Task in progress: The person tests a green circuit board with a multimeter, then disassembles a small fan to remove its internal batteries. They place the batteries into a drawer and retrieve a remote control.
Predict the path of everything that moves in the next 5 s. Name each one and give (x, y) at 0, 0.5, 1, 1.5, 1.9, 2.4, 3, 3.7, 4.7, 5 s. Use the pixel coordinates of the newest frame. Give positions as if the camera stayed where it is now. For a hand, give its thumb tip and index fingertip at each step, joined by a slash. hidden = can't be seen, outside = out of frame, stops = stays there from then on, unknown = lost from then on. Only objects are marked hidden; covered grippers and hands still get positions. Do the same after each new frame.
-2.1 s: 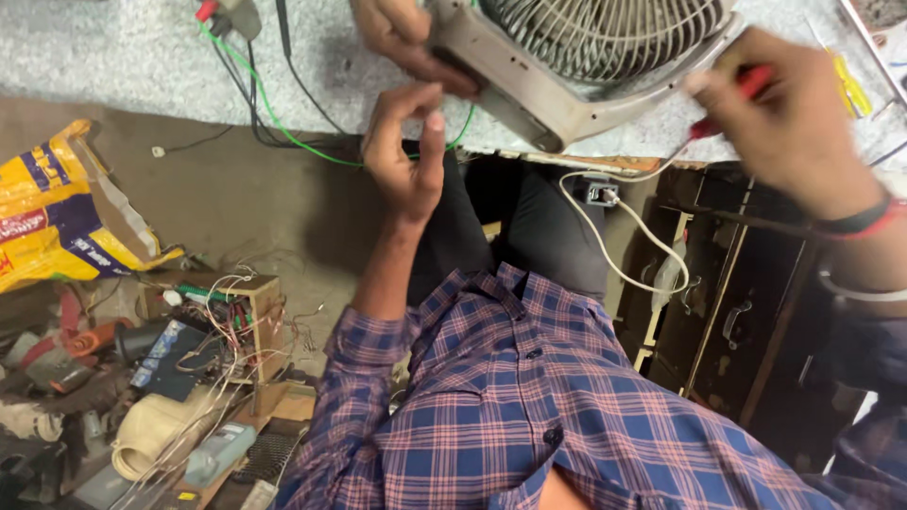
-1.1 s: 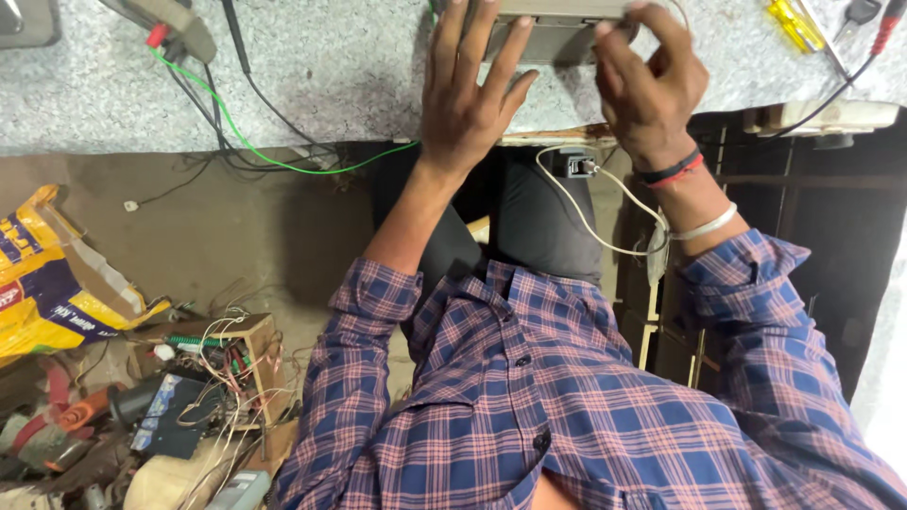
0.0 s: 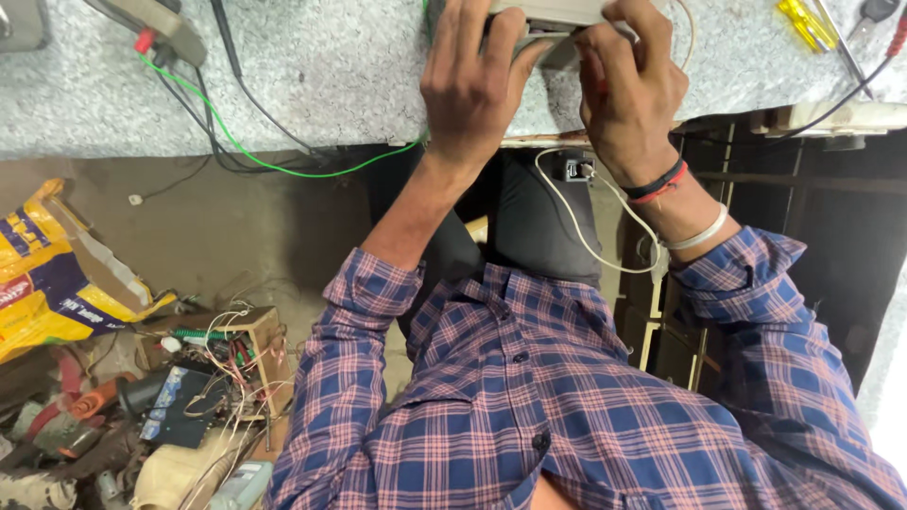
small grey fan: (553, 20) (545, 10) (539, 10) (542, 16) (549, 36) (555, 40) (547, 35) outside outside outside
grey battery cover: (553, 45) (566, 50) (562, 56) (564, 81) (557, 79) (564, 65) (321, 41) (344, 35) stops
red-handled screwdriver: hidden (650, 62) (645, 54) (649, 74) (671, 61) (670, 46) (682, 50) outside outside outside
left hand: (545, 41)/(516, 13) (564, 51)/(532, 35) (575, 61)/(531, 48) (552, 98)/(516, 86) (521, 94)/(519, 92) (523, 85)/(505, 72) (326, 66)/(260, 42) outside outside outside
right hand: (595, 48)/(592, 37) (595, 34)/outside (607, 47)/(640, 1) (594, 93)/outside (610, 87)/(651, 10) (612, 62)/(645, 34) (628, 58)/(686, 9) outside outside outside

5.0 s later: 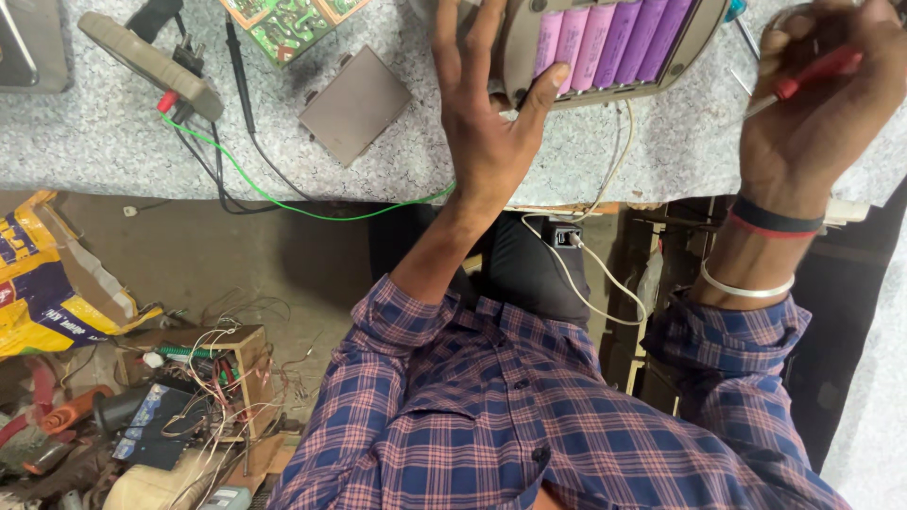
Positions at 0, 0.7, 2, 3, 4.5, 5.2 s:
small grey fan: (588, 42) (547, 51) (540, 51) (564, 52) (570, 41) (569, 57)
red-handled screwdriver: (815, 72) hidden (614, 66) (749, 33) (768, 52) (758, 65)
pink battery cell: (547, 45) (547, 45) (561, 54) (675, 99) (729, 87) (732, 132)
pink battery cell: (570, 47) (570, 47) (570, 47) (570, 47) (673, 68) (772, 107)
left hand: (567, 72)/(500, 8) (566, 74)/(505, 10) (576, 98)/(511, 21) (580, 97)/(515, 17) (594, 109)/(519, 18) (588, 103)/(522, 17)
right hand: (864, 14)/(844, 35) (645, 7)/outside (590, 77)/(587, 53) (720, 46)/(698, 47) (701, 48)/(707, 55) (799, 41)/(775, 82)

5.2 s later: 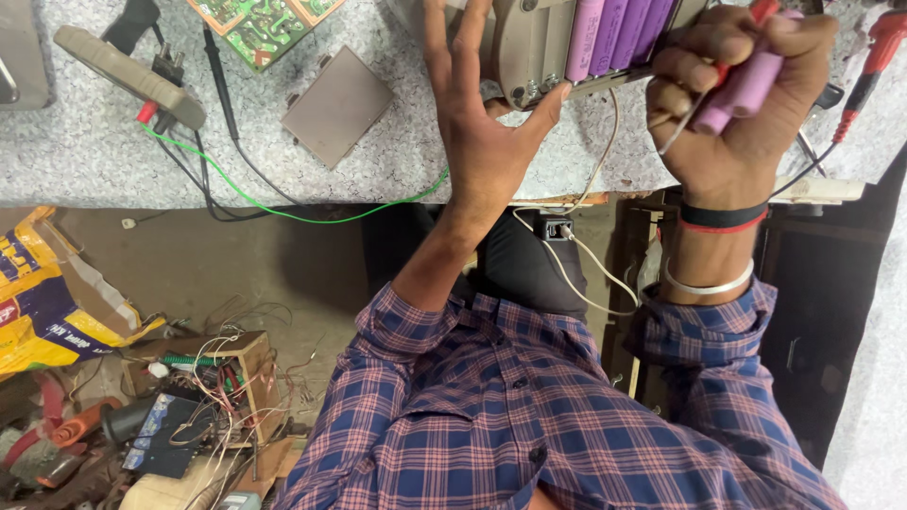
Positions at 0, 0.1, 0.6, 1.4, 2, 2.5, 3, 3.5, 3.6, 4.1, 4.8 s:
small grey fan: (546, 42) (549, 42) (544, 34) (538, 28) (544, 38) (549, 37) (548, 34) (542, 31) (538, 26) (526, 28) (524, 31)
red-handled screwdriver: (740, 40) (755, 16) (633, 34) outside (642, 37) outside (755, 55) (666, 90) (642, 110) (670, 70) (692, 66)
pink battery cell: (717, 111) (685, 116) (626, 57) (636, 39) (622, 71) (718, 92) (685, 137) (641, 117) (627, 132) (634, 82) (657, 104)
pink battery cell: (755, 82) (709, 105) (657, 64) (673, 42) (653, 76) (691, 83) (733, 92) (668, 115) (656, 128) (659, 95) (736, 77)
pink battery cell: (582, 38) (582, 38) (582, 38) (612, 7) (609, 14) (713, 34) (675, 77) (612, 87) (596, 103) (608, 100) (628, 96)
left hand: (569, 89)/(494, 3) (568, 91)/(494, 6) (575, 93)/outside (581, 97)/outside (579, 95)/(503, 7) (564, 105)/(483, 19) (542, 104)/(435, 39) (531, 99)/(515, 71) (521, 96)/(505, 67) (509, 91)/(494, 66) (509, 93)/(491, 66)
right hand: (780, 13)/(758, 57) (721, 34)/(727, 60) (620, 61)/(622, 14) (596, 27)/(643, 2) (592, 56)/(633, 51) (747, 17)/(690, 56) (698, 80)/(663, 86) (597, 104)/(610, 89) (591, 123)/(605, 100) (622, 101)/(657, 77) (705, 41)/(708, 34)

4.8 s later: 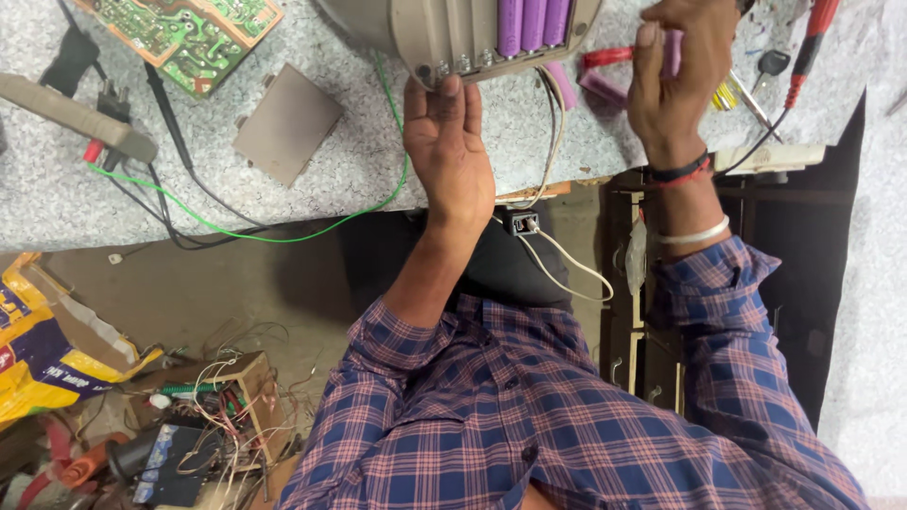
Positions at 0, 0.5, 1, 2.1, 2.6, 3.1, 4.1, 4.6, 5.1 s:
small grey fan: (461, 28) (465, 10) (467, 16) (471, 17) (472, 15) (477, 16) (480, 5) stops
pink battery cell: (672, 54) (688, 72) stops
purple battery cell: (510, 27) outside outside hidden hidden hidden (613, 5) (626, 2) outside
purple battery cell: (533, 24) (533, 24) (533, 24) outside outside outside hidden hidden outside
purple battery cell: (557, 21) (557, 21) (557, 21) (557, 21) hidden hidden outside outside (575, 25)
left hand: (454, 92)/(434, 67) (478, 87)/(456, 60) (482, 88)/(462, 63) (486, 86)/(466, 62) (485, 84)/(465, 63) (501, 83)/(479, 62) (492, 81)/(475, 59) (497, 79)/(477, 56) (502, 79)/(481, 55)
right hand: (642, 19)/(644, 12) (522, 17)/outside (575, 13)/outside (551, 25)/outside outside outside (603, 17)/outside (611, 18)/outside outside

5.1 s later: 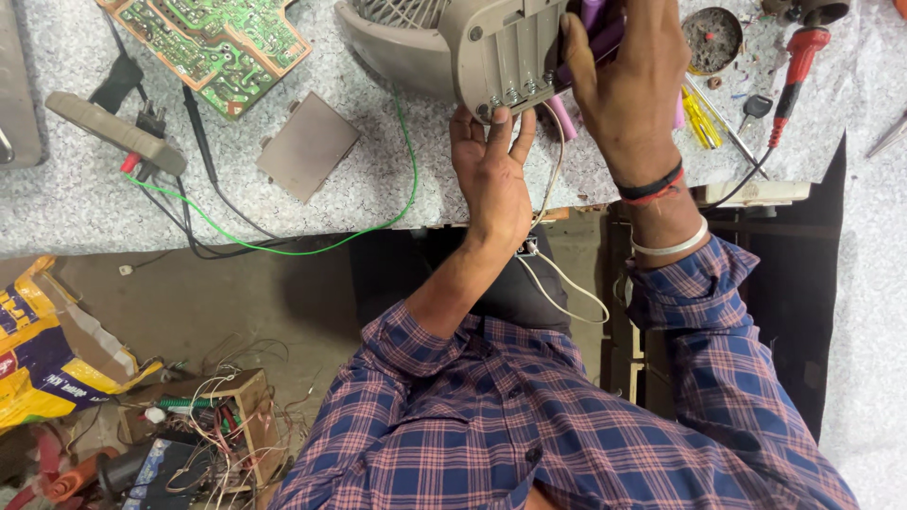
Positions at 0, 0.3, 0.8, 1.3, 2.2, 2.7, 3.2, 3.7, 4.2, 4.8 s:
small grey fan: (485, 51) (482, 60) (469, 77) (471, 83) (465, 87) (471, 82) (467, 79) (454, 57) (468, 38) (454, 50)
purple battery cell: (607, 38) (625, 43) (664, 119) hidden hidden hidden hidden hidden (625, 69) hidden
purple battery cell: (592, 14) (611, 26) (651, 102) (640, 92) hidden hidden hidden hidden (629, 87) hidden
purple battery cell: (570, 71) (579, 76) (623, 106) stops
dark wooden drawer: hidden hidden hidden hidden hidden hidden (698, 314) (698, 314) (698, 314) (675, 311)
left hand: (505, 114)/(487, 93) (504, 119)/(485, 96) (452, 131)/(436, 105) (456, 132)/(439, 106) (456, 134)/(443, 109) (466, 131)/(448, 107) (483, 132)/(450, 101) (474, 127)/(446, 94) (452, 127)/(435, 93) (469, 136)/(443, 99)
right hand: (580, 33)/(609, 0) (594, 27)/(640, 7) (665, 79)/(659, 82) (660, 96)/(679, 89) (600, 158)/(615, 136) (606, 142)/(620, 120) (683, 273)/(709, 261) (686, 283)/(731, 274) (679, 292)/(715, 300) (662, 280)/(675, 306)

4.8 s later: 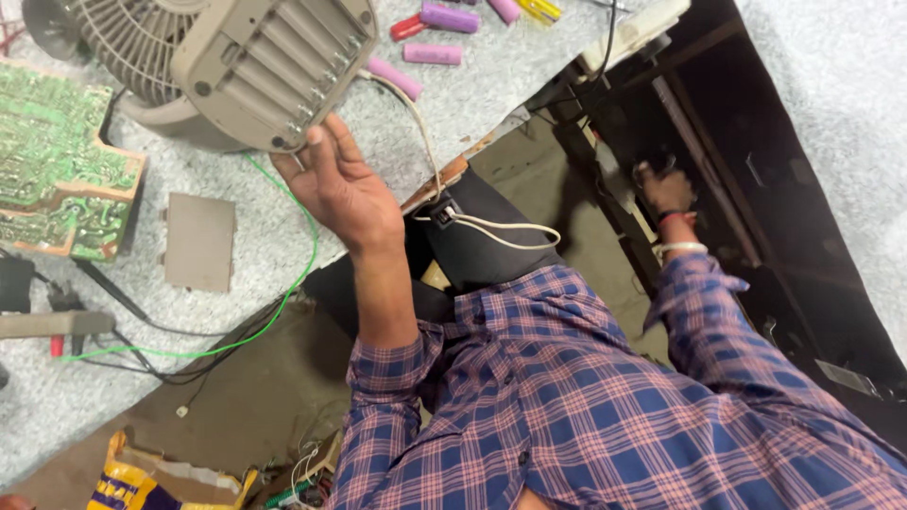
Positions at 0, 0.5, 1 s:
small grey fan: (248, 68) (270, 84) (260, 101)
dark wooden drawer: (655, 177) (605, 225) (576, 225)
left hand: (317, 139)/(278, 119) (277, 144)/(256, 123) (268, 166)/(224, 142)
right hand: (628, 154)/(658, 171) (546, 219)/(561, 230) (577, 166)/(582, 146)

